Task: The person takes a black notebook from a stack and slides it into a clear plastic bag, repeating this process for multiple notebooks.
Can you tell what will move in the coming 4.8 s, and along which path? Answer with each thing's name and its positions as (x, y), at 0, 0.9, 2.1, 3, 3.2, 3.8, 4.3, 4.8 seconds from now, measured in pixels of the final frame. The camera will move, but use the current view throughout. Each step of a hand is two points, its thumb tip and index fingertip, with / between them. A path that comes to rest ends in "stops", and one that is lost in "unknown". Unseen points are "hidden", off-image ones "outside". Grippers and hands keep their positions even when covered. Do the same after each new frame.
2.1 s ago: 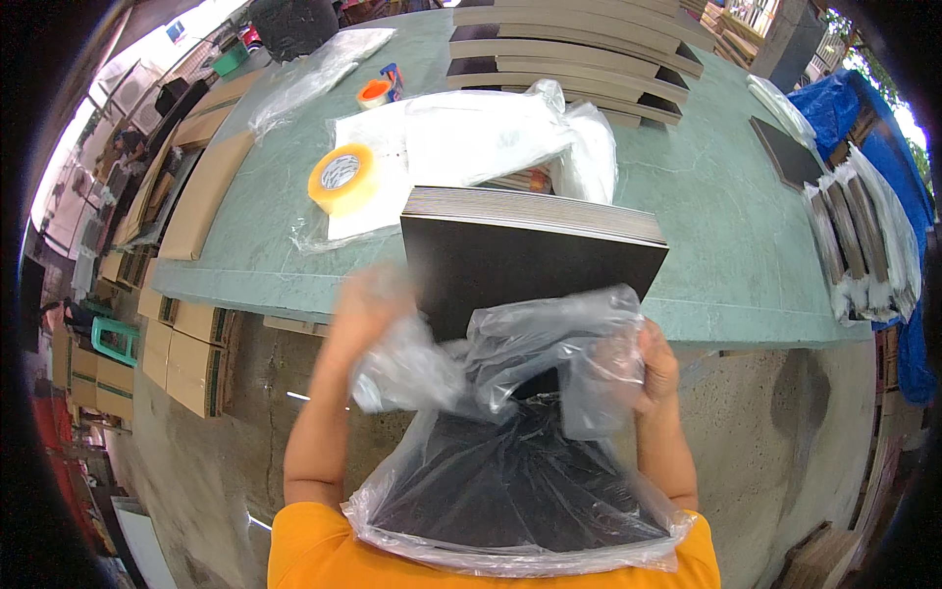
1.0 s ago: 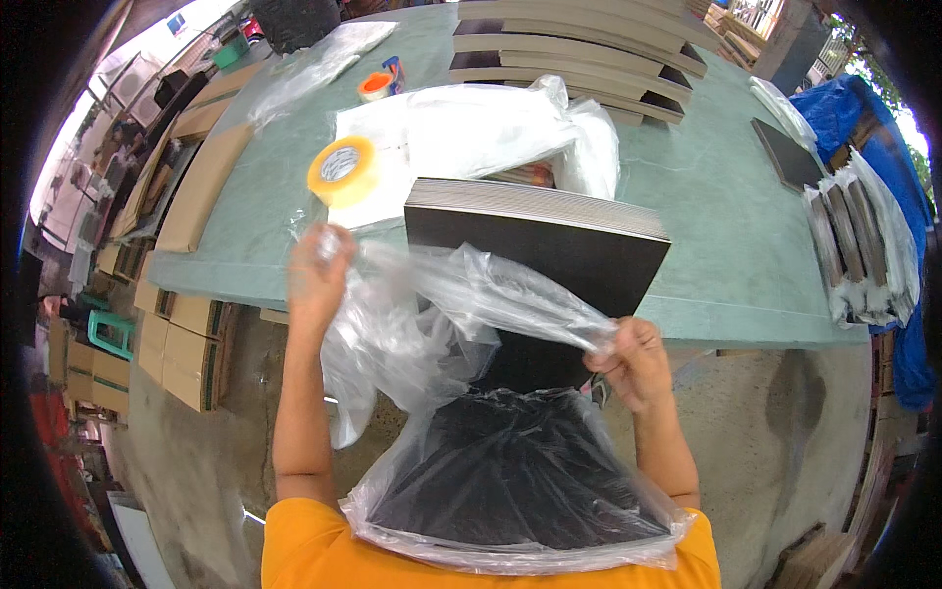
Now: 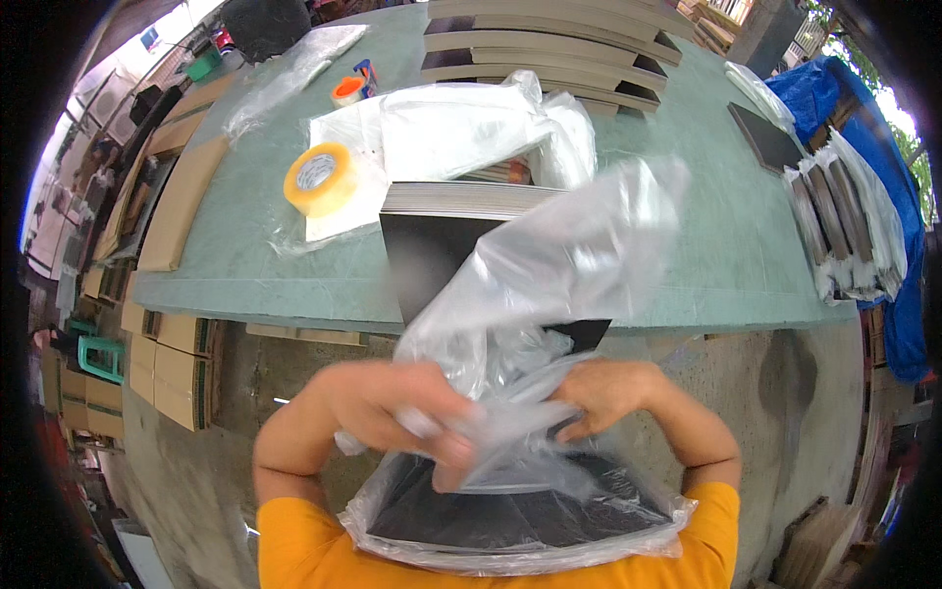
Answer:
clear plastic bag: (515, 346) (473, 268) (504, 470) (500, 481) stops
black and white board: (456, 258) (508, 326) (503, 462) (499, 476) stops
clear plastic bag: hidden (400, 366) (370, 396) (465, 374) (481, 367) (512, 371) (511, 381) (495, 343)
left hand: (460, 434)/(466, 434) (309, 260)/(316, 214) (391, 379)/(391, 375) (444, 248)/(454, 283) (479, 322)/(479, 325) (518, 321)/(503, 320) (514, 386)/(496, 372) (503, 398)/(508, 368)
right hand: (569, 436)/(560, 414) (629, 286)/(608, 226) (615, 370)/(602, 370) (527, 408)/(521, 393) (523, 389)/(524, 379) (567, 376)/(567, 328) (558, 349)/(556, 362) (547, 359)/(541, 344)

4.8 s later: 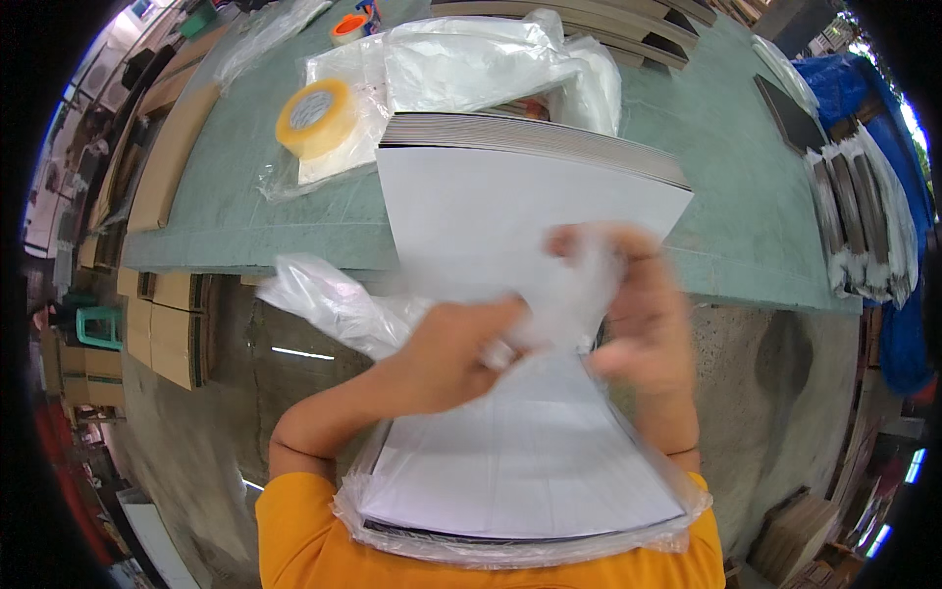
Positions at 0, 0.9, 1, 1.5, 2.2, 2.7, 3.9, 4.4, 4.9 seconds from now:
clear plastic bag: (545, 309) (520, 328) (541, 328) (512, 221) (516, 436) (516, 454) (551, 463) stops
black and white board: (523, 221) (523, 221) (523, 221) (516, 269) (515, 428) (515, 448) (552, 458) stops
clear plastic bag: (331, 302) (343, 323) (352, 325) (350, 287) (349, 317) (368, 330) (538, 320) (529, 331) (531, 309)
left hand: (523, 365)/(531, 330) (430, 365)/(415, 354) (436, 371)/(419, 358) (349, 206)/(386, 151) (425, 344)/(425, 339) (486, 413)/(492, 404) (517, 276)/(493, 267) (271, 294)/(268, 304) (429, 253)/(414, 254)
right hand: (586, 326)/(577, 307) (638, 327)/(641, 310) (663, 304)/(666, 286) (701, 265)/(690, 201) (588, 343)/(587, 337) (536, 437)/(508, 410) (587, 315)/(586, 323) (692, 305)/(675, 298) (670, 296)/(660, 312)

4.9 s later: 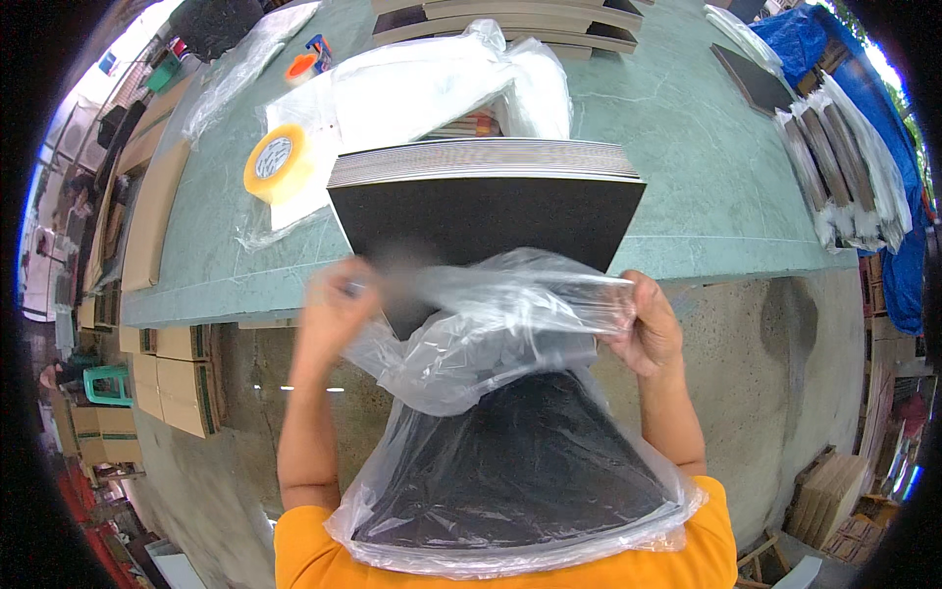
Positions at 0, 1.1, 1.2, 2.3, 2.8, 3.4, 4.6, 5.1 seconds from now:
clear plastic bag: (493, 324) (472, 387) (497, 356) (510, 387) (502, 442) (502, 461) stops
black and white board: (489, 228) (489, 228) (489, 228) (505, 420) (504, 440) (503, 457) stops
clear plastic bag: hidden hidden hidden hidden hidden (377, 395) (477, 346) (478, 334)
left hand: (393, 284)/(381, 286) (383, 465)/(400, 462) (426, 427)/(429, 417) (318, 375)/(344, 348) (407, 377)/(408, 369) (404, 365)/(402, 347) (418, 261)/(419, 274) (417, 281)/(400, 284)
right hand: (630, 290)/(623, 307) (593, 408)/(594, 395) (596, 382)/(603, 366) (672, 371)/(654, 343) (583, 379)/(585, 379) (588, 329)/(588, 329) (549, 372)/(547, 356) (555, 343)/(559, 349)

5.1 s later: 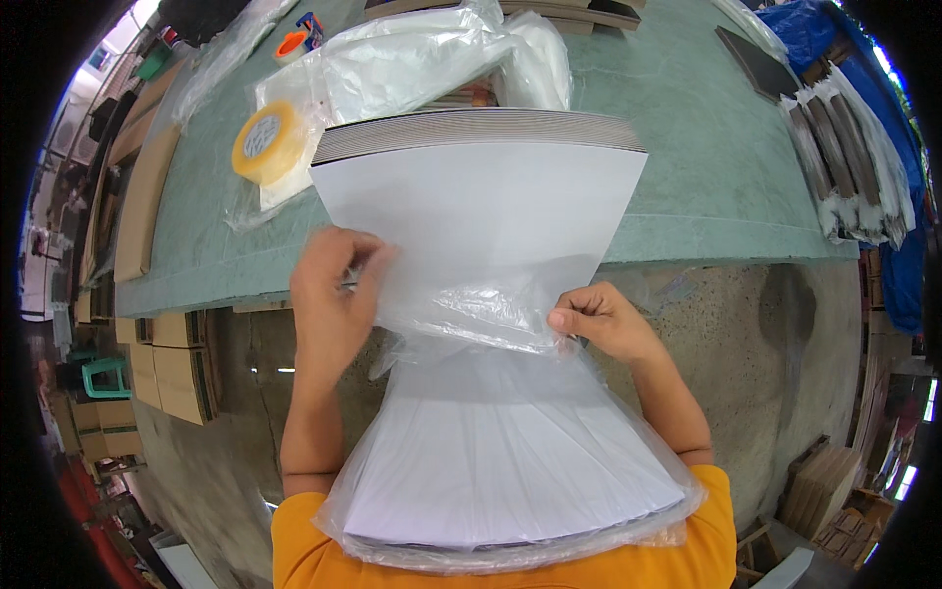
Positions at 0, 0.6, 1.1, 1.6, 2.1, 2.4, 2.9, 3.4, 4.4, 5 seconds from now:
clear plastic bag: (471, 317) (417, 292) (460, 318) (514, 348) (438, 218) (484, 226) (507, 405) (488, 449) (516, 456) (516, 456)
black and white board: (483, 221) (483, 221) (483, 221) (483, 221) (465, 270) (483, 280) (507, 401) (492, 447) (517, 450) (517, 450)
clear plastic bag: hidden hidden hidden hidden hidden hidden hidden hidden (428, 58) (217, 69)
left hand: (405, 262)/(386, 265) (343, 302)/(324, 270) (460, 285)/(472, 287) (428, 400)/(424, 377) (260, 221)/(263, 160) (283, 265)/(300, 198) (395, 353)/(403, 345) (439, 444)/(462, 435) (443, 19)/(442, 16) (373, 188)/(392, 171)
right hand: (554, 326)/(558, 331) (555, 339)/(551, 332) (527, 365)/(505, 381) (595, 387)/(597, 357) (644, 226)/(642, 174) (677, 235)/(671, 193) (573, 334)/(567, 328) (558, 459)/(518, 450) (507, 383)/(489, 372) (507, 383)/(490, 372)

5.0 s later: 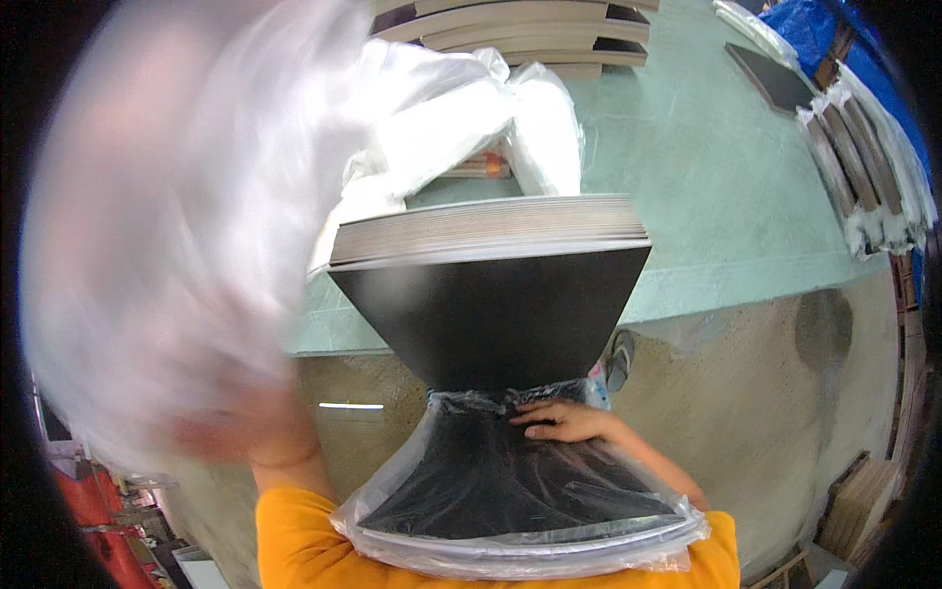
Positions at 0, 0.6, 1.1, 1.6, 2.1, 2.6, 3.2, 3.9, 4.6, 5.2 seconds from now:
clear plastic bag: (221, 206) (472, 356) (465, 354) (491, 350) (493, 353) (543, 370) (475, 374) (462, 416) (510, 384) (486, 349)
black and white board: (497, 321) (497, 321) (497, 321) (497, 321) (497, 321) (497, 321) (497, 321) (497, 321) (497, 321) (495, 382)
clear plastic bag: hidden hidden hidden hidden hidden hidden hidden hidden (376, 383) (347, 407)
left hand: (372, 307)/(391, 282) (364, 328)/(379, 339) (374, 349)/(367, 351) (486, 393)/(474, 403) (519, 387)/(511, 378) (331, 392)/(335, 388) (396, 352)/(386, 353) (446, 391)/(463, 384) (398, 437)/(392, 429) (326, 354)/(329, 320)
right hand: (529, 437)/(515, 426) (626, 345)/(572, 336) (557, 382)/(556, 378) (577, 360)/(570, 368) (556, 359)/(566, 370) (711, 313)/(699, 304) (589, 359)/(579, 374) (511, 471)/(492, 463) (624, 342)/(618, 328) (695, 340)/(689, 300)

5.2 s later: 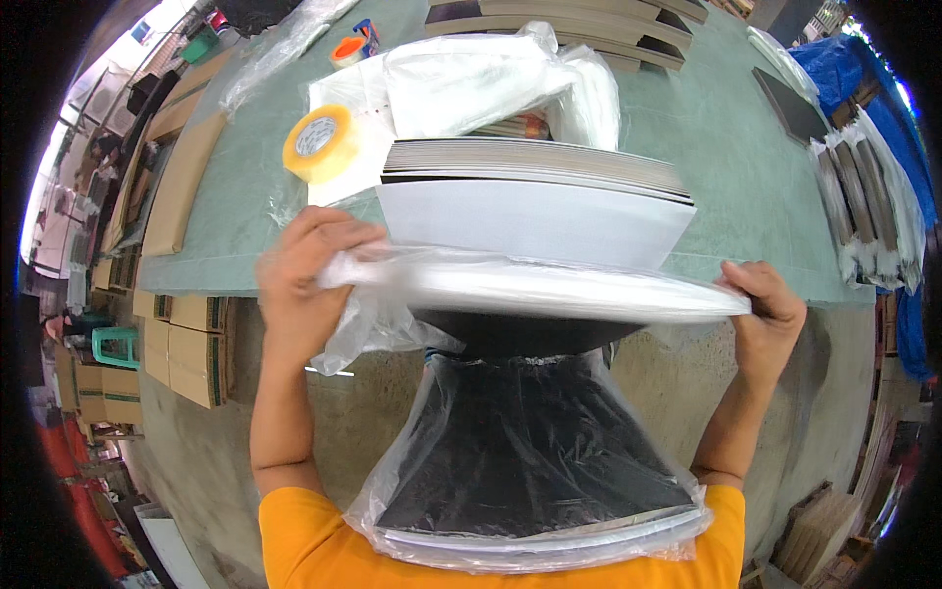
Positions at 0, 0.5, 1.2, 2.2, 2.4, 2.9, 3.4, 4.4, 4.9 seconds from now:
clear plastic bag: (533, 287) (535, 367) (536, 463) stops
black and white board: (533, 324) (534, 370) (536, 457) stops
clear plastic bag: (375, 331) (377, 344) (358, 346) (459, 322) (525, 300) (524, 304) (496, 278) (541, 372) (558, 343)
black and white board: (533, 221) (533, 221) (523, 386) (542, 228) stops
left hand: (358, 270)/(378, 228) (430, 364)/(430, 348) (321, 398)/(321, 319) (585, 324)/(607, 284) (516, 278)/(510, 243) (496, 283)/(483, 265) (351, 231)/(346, 234) (459, 350)/(473, 342) (440, 391)/(435, 380)
right hand: (722, 308)/(724, 266) (595, 354)/(591, 351) (680, 489)/(619, 465) (522, 343)/(521, 318) (563, 372)/(546, 337) (590, 323)/(596, 320) (671, 292)/(656, 313) (635, 431)/(604, 426) (663, 321)/(666, 305)

